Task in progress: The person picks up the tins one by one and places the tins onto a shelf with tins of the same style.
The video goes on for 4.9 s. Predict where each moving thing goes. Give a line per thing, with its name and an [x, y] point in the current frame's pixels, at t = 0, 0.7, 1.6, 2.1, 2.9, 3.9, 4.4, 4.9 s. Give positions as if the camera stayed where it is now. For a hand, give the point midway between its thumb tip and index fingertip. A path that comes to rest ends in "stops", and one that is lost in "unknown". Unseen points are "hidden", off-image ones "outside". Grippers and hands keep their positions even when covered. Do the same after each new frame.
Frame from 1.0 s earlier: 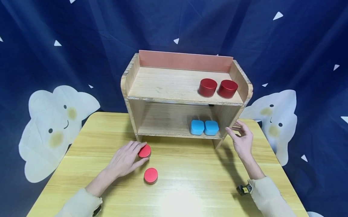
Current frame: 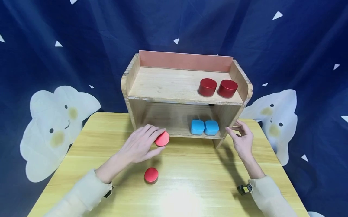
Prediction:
round red tin: [162, 139] [172, 126] [190, 101] [190, 93] [189, 87] stops
left hand: [163, 139] [174, 126] [193, 100] [193, 92] [191, 86] [187, 88] [179, 113] [170, 136]

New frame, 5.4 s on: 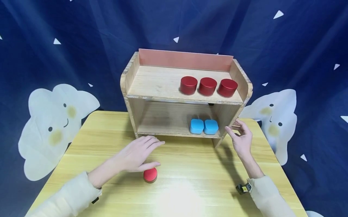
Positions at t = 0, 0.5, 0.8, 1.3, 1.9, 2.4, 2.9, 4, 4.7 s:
round red tin: [150, 175] [150, 175] [150, 175] [150, 175] [151, 174] [151, 175] [153, 174] [160, 157] [161, 141]
left hand: [161, 154] [156, 169] [152, 171] [149, 174] [151, 177] [152, 178] [152, 177] [159, 160] [160, 143]

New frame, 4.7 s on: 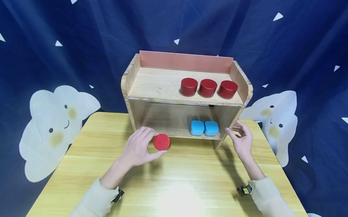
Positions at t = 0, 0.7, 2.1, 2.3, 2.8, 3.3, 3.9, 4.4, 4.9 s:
round red tin: [162, 142] [163, 129] [166, 96] [167, 94] [168, 90] [168, 89] [169, 87] stops
left hand: [161, 145] [162, 130] [164, 98] [165, 96] [166, 91] [166, 89] [166, 87] [166, 84] [165, 85]

